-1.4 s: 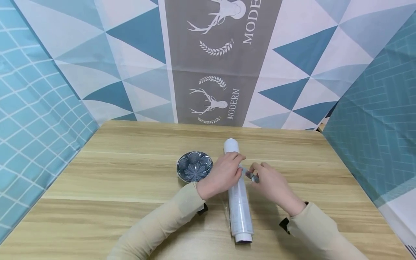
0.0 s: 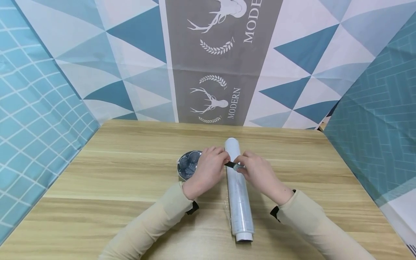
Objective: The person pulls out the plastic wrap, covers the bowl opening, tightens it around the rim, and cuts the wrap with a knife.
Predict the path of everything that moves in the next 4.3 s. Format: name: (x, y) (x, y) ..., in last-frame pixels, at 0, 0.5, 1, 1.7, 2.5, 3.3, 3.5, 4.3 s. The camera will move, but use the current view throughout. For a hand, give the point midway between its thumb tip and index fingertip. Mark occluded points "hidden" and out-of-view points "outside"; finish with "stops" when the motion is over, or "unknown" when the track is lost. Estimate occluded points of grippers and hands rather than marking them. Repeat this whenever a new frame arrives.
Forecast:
light blue folding knife: (239, 167) (241, 165) (237, 163) (232, 159) (234, 157) (253, 166) (261, 167) (269, 169)
left hand: (223, 162) (224, 156) (222, 153) (223, 153) (227, 155) (234, 171) (230, 171) (215, 168)
right hand: (233, 169) (234, 162) (235, 158) (236, 154) (238, 153) (246, 151) (253, 152) (266, 165)

